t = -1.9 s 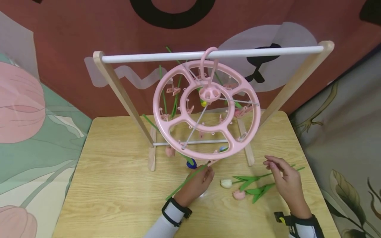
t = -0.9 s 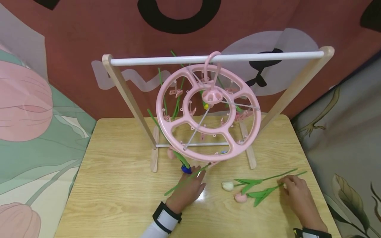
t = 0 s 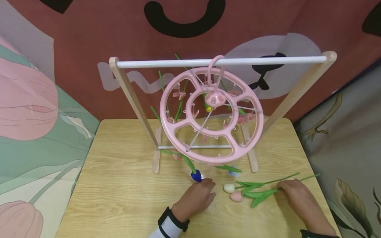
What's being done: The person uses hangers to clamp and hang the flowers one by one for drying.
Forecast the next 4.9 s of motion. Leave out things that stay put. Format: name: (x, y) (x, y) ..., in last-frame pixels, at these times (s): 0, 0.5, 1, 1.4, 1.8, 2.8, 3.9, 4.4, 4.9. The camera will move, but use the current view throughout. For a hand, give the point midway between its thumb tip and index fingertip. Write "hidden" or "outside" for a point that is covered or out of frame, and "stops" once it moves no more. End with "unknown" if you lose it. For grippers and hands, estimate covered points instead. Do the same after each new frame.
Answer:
pink tulip with green stem: (265, 193) (264, 184) (254, 175) (252, 173) (252, 169) (241, 174) (208, 169) (208, 169) (213, 166)
left hand: (216, 192) (233, 199) (240, 181) (234, 178) (235, 177) (235, 181) (224, 176) (226, 174) (225, 169)
right hand: (280, 190) (273, 180) (261, 176) (260, 174) (258, 171) (241, 174) (245, 143) (244, 152) (235, 157)

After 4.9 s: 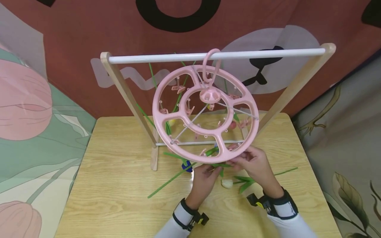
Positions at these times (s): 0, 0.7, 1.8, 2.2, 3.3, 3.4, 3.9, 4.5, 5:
left hand: (223, 165) (225, 162) (217, 161) (218, 168) (209, 173) (203, 169) (184, 160) (175, 155) (177, 158)
right hand: (233, 153) (226, 155) (244, 149) (264, 121) (249, 133) (248, 134) (239, 152) (231, 159) (248, 163)

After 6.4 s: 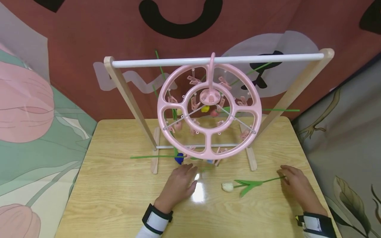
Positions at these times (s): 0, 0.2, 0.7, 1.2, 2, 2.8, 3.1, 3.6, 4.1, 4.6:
white tulip with green stem: (258, 182) (258, 182) (256, 182) (259, 174) (250, 164) (252, 161) (235, 166) (224, 165) (220, 164) (220, 164)
left hand: (198, 175) (202, 176) (212, 182) (231, 178) (235, 173) (237, 172) (235, 171) (234, 170) (231, 167) (229, 162)
right hand: (282, 176) (279, 178) (277, 176) (276, 167) (262, 161) (274, 153) (259, 137) (248, 130) (244, 139) (233, 152)

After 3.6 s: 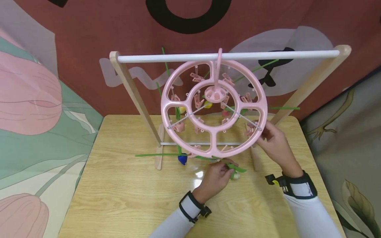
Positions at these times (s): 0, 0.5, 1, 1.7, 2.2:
white tulip with green stem: (226, 165) (223, 163) (221, 161) (215, 160) (214, 160)
left hand: (238, 169) (235, 167) (234, 161) (232, 157) (233, 156)
right hand: (253, 129) (249, 138) (238, 152) (232, 154) (231, 155)

